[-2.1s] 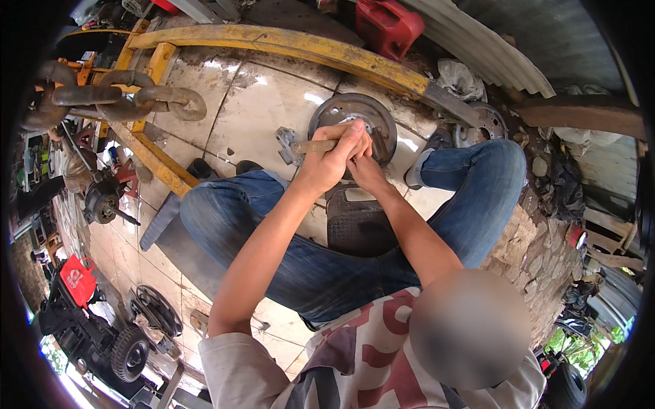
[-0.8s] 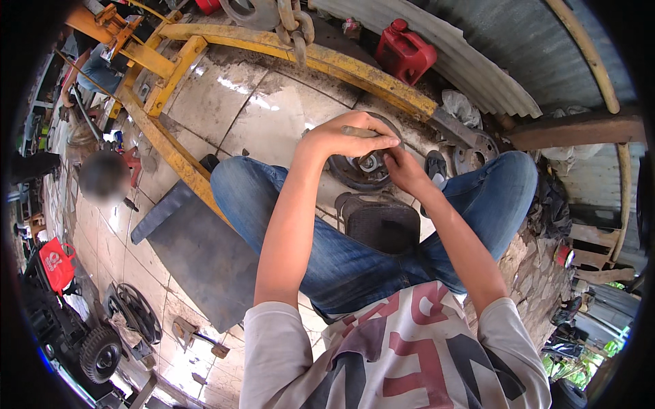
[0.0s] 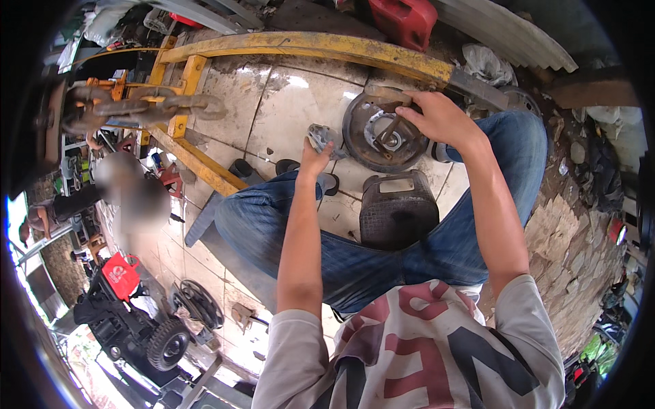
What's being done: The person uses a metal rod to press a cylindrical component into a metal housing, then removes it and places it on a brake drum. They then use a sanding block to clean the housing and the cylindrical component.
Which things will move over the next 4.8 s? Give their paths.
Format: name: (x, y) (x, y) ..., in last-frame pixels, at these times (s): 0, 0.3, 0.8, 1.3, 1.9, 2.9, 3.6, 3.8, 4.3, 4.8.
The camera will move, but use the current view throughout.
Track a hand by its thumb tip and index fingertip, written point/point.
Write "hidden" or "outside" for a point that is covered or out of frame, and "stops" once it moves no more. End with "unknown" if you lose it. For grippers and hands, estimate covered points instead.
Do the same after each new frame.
metal housing with long bent lever rod: (390, 131) (399, 123) (404, 119) (396, 122) (381, 126) (361, 115) (377, 118) (376, 116) (352, 109) (333, 111)
brown sandpaper piece: (385, 97) (399, 91) (419, 83) (386, 96) (378, 102) (378, 91) (363, 89) (359, 89) (353, 98) (340, 109)
left hand: (331, 144)/(304, 138) (333, 144)/(317, 142) (334, 145)/(320, 142) (353, 109)/(324, 85) (363, 92)/(377, 74) (338, 84)/(359, 80) (345, 78)/(354, 61) (341, 74)/(348, 56) (341, 76)/(353, 62) (314, 71)/(325, 63)
right hand: (401, 110)/(405, 104) (414, 96)/(418, 91) (426, 84)/(431, 83) (396, 100)/(398, 91) (388, 121)/(380, 107) (391, 100)/(384, 89) (375, 92)/(373, 89) (373, 92)/(371, 89) (363, 107)/(352, 91) (352, 121)/(337, 108)

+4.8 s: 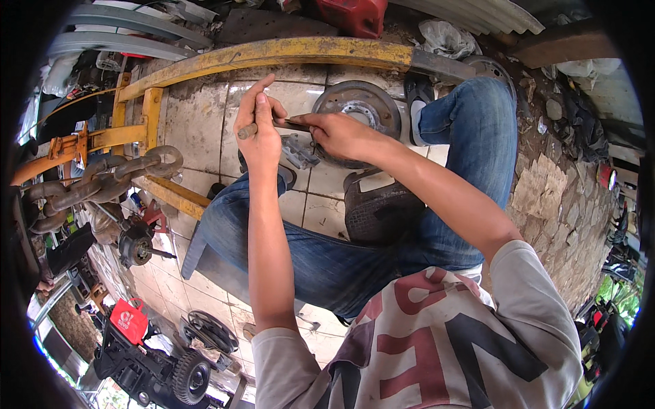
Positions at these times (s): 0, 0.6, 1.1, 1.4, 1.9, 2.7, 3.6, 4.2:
metal housing with long bent lever rod: (291, 126) (288, 132) (326, 133) (353, 117) (354, 128) (392, 164) (284, 125) (256, 141)
brown sandpaper piece: (298, 121) hidden hidden hidden hidden (517, 95) (409, 150) (395, 125)
left hand: (261, 92)/(271, 78) (267, 98)/(282, 91) (310, 92)/(319, 123) (363, 93)/(354, 111) (330, 128)/(319, 133) (379, 146)/(410, 127) (304, 142)/(274, 137) (267, 168)/(227, 145)
right hand: (313, 131)/(295, 120) (310, 139)/(295, 126) (343, 137)/(325, 121) (337, 133)/(334, 122) (364, 103)/(364, 104) unknown

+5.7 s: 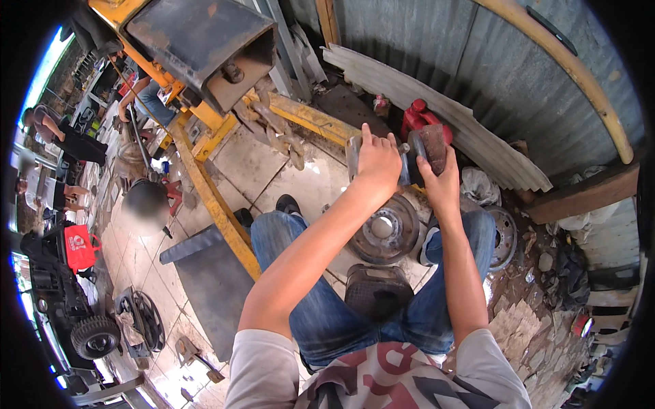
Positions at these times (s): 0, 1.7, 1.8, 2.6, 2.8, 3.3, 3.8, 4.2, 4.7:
metal housing with long bent lever rod: (401, 164) (405, 170) (406, 170) (404, 174) (394, 177) (392, 166) (381, 170) (380, 176) (384, 179)
brown sandpaper piece: (434, 146) (371, 31) (334, 13) (182, 15) (181, 30) (331, 37) (428, 157) (424, 172) (414, 211)
left hand: (389, 177)/(388, 140) (381, 152)/(386, 150) (382, 152)/(387, 150) (393, 153)/(393, 152) (391, 150)/(391, 147) (365, 145)/(370, 146) (357, 146)/(359, 145) (356, 151)/(362, 148) (355, 147)/(366, 148)
right hand: (421, 158)/(438, 142) (391, 60)/(380, 29) (358, 44)/(348, 11) (205, 167)/outside (209, 177)/(228, 1) (375, 68)/(330, 29) (442, 174)/(439, 155) (426, 181)/(430, 159) (418, 177)/(417, 171)

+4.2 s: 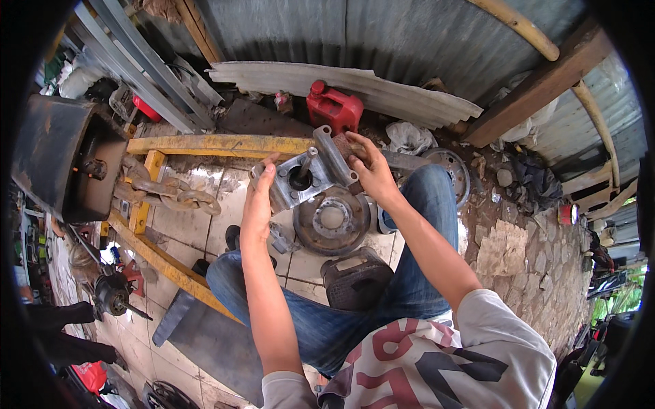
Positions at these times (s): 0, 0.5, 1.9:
metal housing with long bent lever rod: (305, 176) (309, 178) (333, 175)
brown sandpaper piece: (348, 151) (353, 196) (373, 186)
left hand: (269, 164)/(276, 156) (266, 161)/(280, 155) (294, 169)/(297, 157)
right hand: (353, 159)/(348, 137) (342, 162)/(339, 155) (358, 153)/(359, 147)

